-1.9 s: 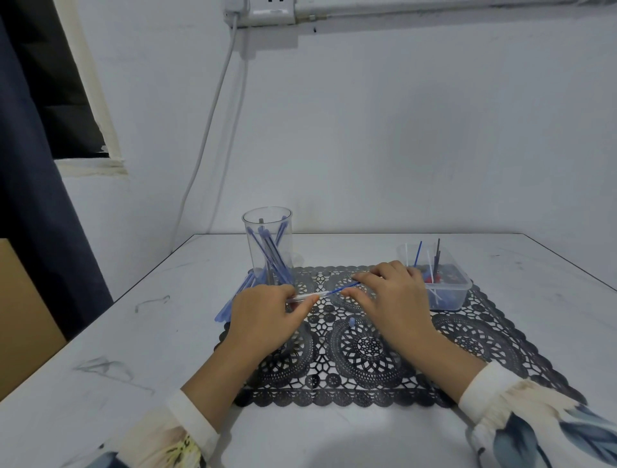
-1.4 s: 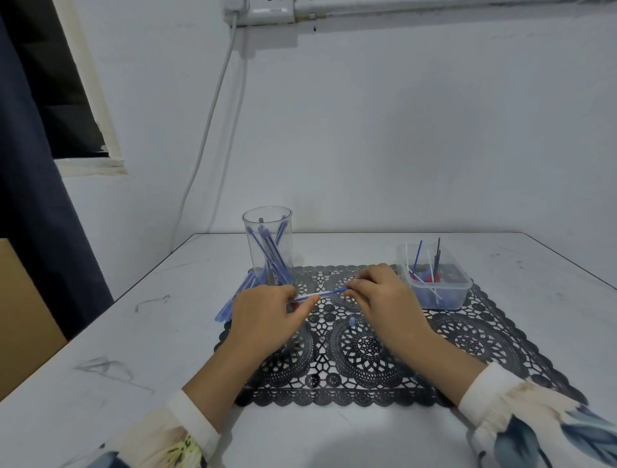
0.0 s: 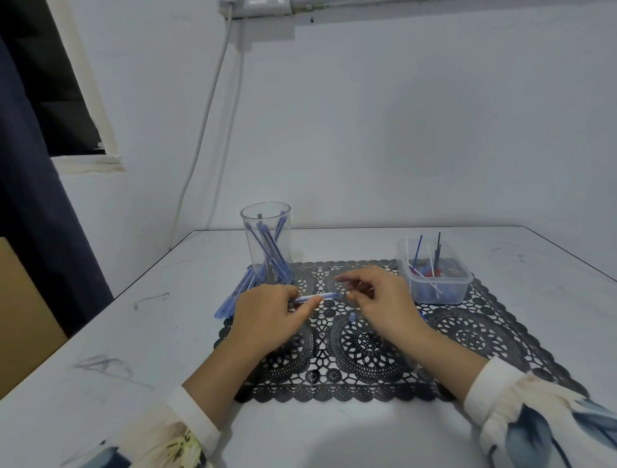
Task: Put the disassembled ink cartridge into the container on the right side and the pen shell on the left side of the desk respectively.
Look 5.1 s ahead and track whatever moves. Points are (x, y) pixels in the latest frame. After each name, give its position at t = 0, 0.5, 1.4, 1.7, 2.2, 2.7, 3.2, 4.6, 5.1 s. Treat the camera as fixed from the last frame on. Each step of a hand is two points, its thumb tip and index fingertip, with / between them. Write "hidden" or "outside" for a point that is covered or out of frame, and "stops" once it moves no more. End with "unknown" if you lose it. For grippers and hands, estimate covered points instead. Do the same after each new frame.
translucent blue pen shell: (294, 300) (293, 299) (293, 300) (295, 301) (296, 301) (296, 302) (296, 300) (297, 299) (308, 296)
small blue pen tip cap: (352, 317) (348, 314) (340, 294) (340, 295) (337, 296) (337, 291) (338, 290) hidden hidden
right hand: (351, 292)/(333, 277) (340, 311)/(342, 309) (339, 292)/(335, 288) (341, 293)/(337, 287) (337, 294)/(334, 286) (339, 291)/(332, 282) (340, 286)/(336, 295) (340, 284)/(340, 291) (340, 281)/(348, 305)

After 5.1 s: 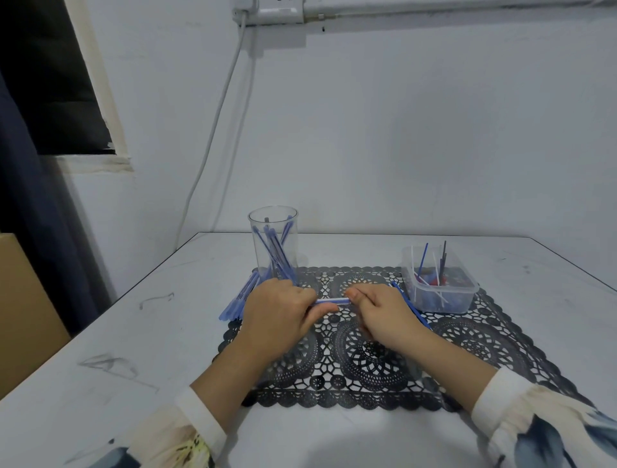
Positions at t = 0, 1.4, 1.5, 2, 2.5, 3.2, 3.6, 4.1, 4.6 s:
translucent blue pen shell: (317, 301) (228, 284) (230, 284) (235, 295) stops
translucent blue pen shell: hidden hidden hidden hidden hidden (274, 254) (275, 243) (271, 177) (300, 308)
left hand: (336, 300)/(302, 312) (230, 290)/(230, 284) (229, 291)/(231, 285) (225, 287)/(229, 280) (243, 211)/(255, 207) (264, 235)/(254, 242) (268, 204)/(252, 194) (268, 112)/(249, 146) (289, 234)/(274, 268)
right hand: (346, 287)/(354, 311) (322, 340)/(323, 299) (320, 338)/(324, 299) (320, 338)/(325, 301) (320, 338)/(326, 301) (327, 339)/(324, 299) (323, 340)/(324, 300) (319, 337)/(325, 300) (318, 320)/(305, 298)

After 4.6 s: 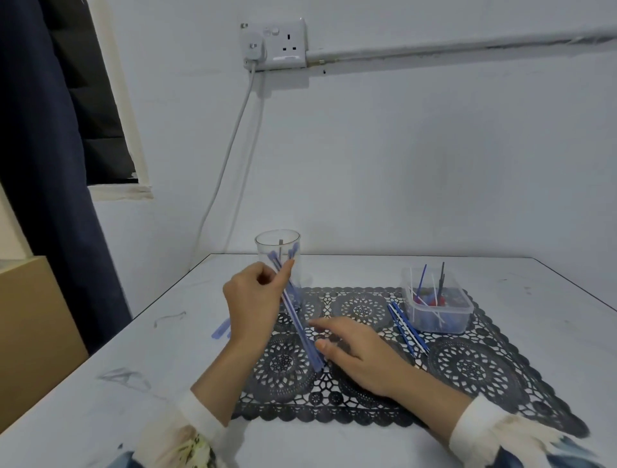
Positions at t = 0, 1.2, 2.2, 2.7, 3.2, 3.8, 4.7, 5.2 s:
translucent blue pen shell: (299, 326) (323, 308) (329, 316) (325, 318) (324, 317) (310, 319) (299, 313) (298, 312)
left hand: (289, 258)/(275, 289) (311, 321)/(325, 286) (326, 309)/(316, 333) (323, 311)/(313, 327) (325, 312)/(318, 320) (325, 314)/(310, 323) (319, 307)/(299, 320) (320, 310)/(298, 323)
right hand: (315, 338)/(305, 317) (343, 307)/(338, 280) (365, 305)/(355, 299) (359, 316)/(352, 312) (354, 315)/(339, 297) (345, 315)/(336, 304) (356, 308)/(347, 303) (352, 313)/(342, 306)

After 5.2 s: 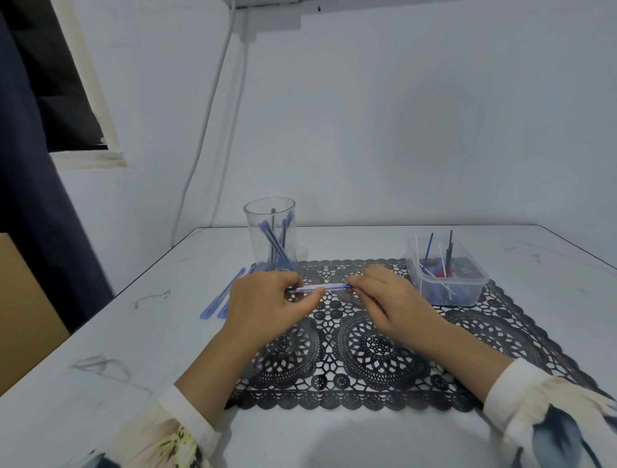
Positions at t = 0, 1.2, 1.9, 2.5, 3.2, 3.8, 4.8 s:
translucent blue pen shell: (297, 289) (286, 280) (290, 287) (290, 290) (292, 287) (296, 297) (297, 295)
blue ink cartridge: (313, 288) (310, 274) (315, 284) (331, 288) (389, 274) (399, 307) (398, 306)
small blue pen tip cap: (351, 286) (351, 314) stops
white ink cartridge: hidden hidden hidden hidden (416, 244) (416, 244) (426, 259)
left hand: (322, 285)/(297, 300) (305, 269)/(284, 287) (315, 277)/(291, 290) (320, 280)/(298, 288) (316, 278)/(296, 288) (322, 288)/(300, 301) (320, 286)/(297, 303)
right hand: (357, 288)/(346, 280) (349, 309)/(345, 309) (347, 287)/(334, 272) (356, 295)/(343, 286) (392, 272)/(381, 273) (391, 289)/(380, 292) (438, 257)/(421, 247)

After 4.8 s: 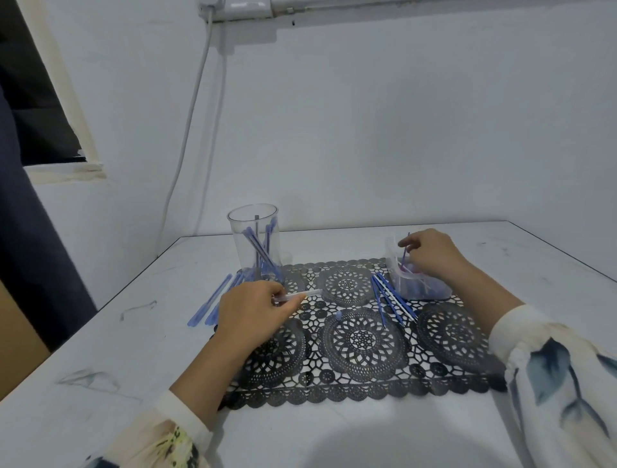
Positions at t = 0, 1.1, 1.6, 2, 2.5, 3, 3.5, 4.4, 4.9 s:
white ink cartridge: (403, 257) (403, 250) (371, 235) (344, 266) (346, 270) (327, 279) (320, 282) (295, 291) (293, 292)
left hand: (304, 287)/(283, 304) (302, 285)/(281, 301) (302, 285)/(281, 299) (299, 283)/(280, 301) (295, 277)/(279, 297) (298, 279)/(281, 297) (303, 281)/(284, 296) (307, 283)/(288, 301) (308, 283)/(286, 299)
right hand: (414, 255)/(399, 246) (412, 231)/(398, 226) (362, 236)/(363, 233) (365, 277)/(322, 257) (363, 282)/(326, 266) (347, 281)/(325, 266) (332, 277)/(342, 273) (333, 284)/(314, 263) (334, 286)/(313, 264)

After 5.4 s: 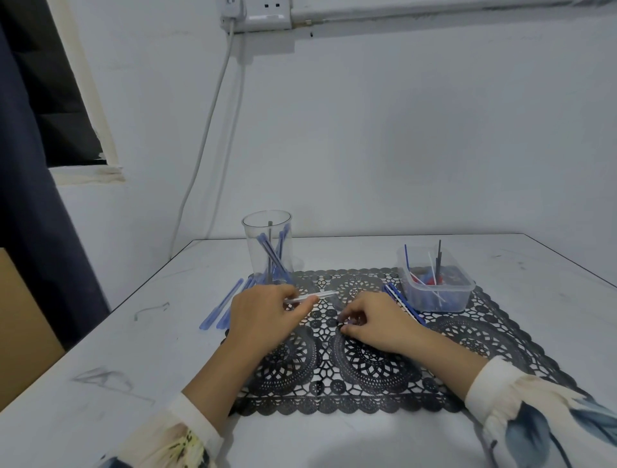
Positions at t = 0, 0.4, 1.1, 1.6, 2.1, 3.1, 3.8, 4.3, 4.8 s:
translucent blue pen shell: (291, 300) (292, 300) (295, 299) (300, 300) (301, 297) (306, 298) (305, 293) (312, 294) (216, 245)
small blue pen tip cap: (345, 323) (341, 304) (341, 290) (344, 292) (344, 288) hidden hidden hidden (217, 204)
left hand: (316, 289)/(293, 306) (317, 290)/(298, 303) (318, 288)/(302, 301) (323, 293)/(302, 308) (325, 292)/(306, 304) (328, 295)/(312, 299) (323, 294)/(309, 289) (321, 294)/(307, 290) (216, 260)/(207, 238)
right hand: (340, 323)/(335, 317) (343, 302)/(337, 294) (342, 293)/(338, 282) (344, 284)/(334, 281) (344, 278)/(341, 304) (344, 279)/(350, 304) (339, 278)/(345, 300) (343, 279)/(342, 308) (312, 340)/(314, 301)

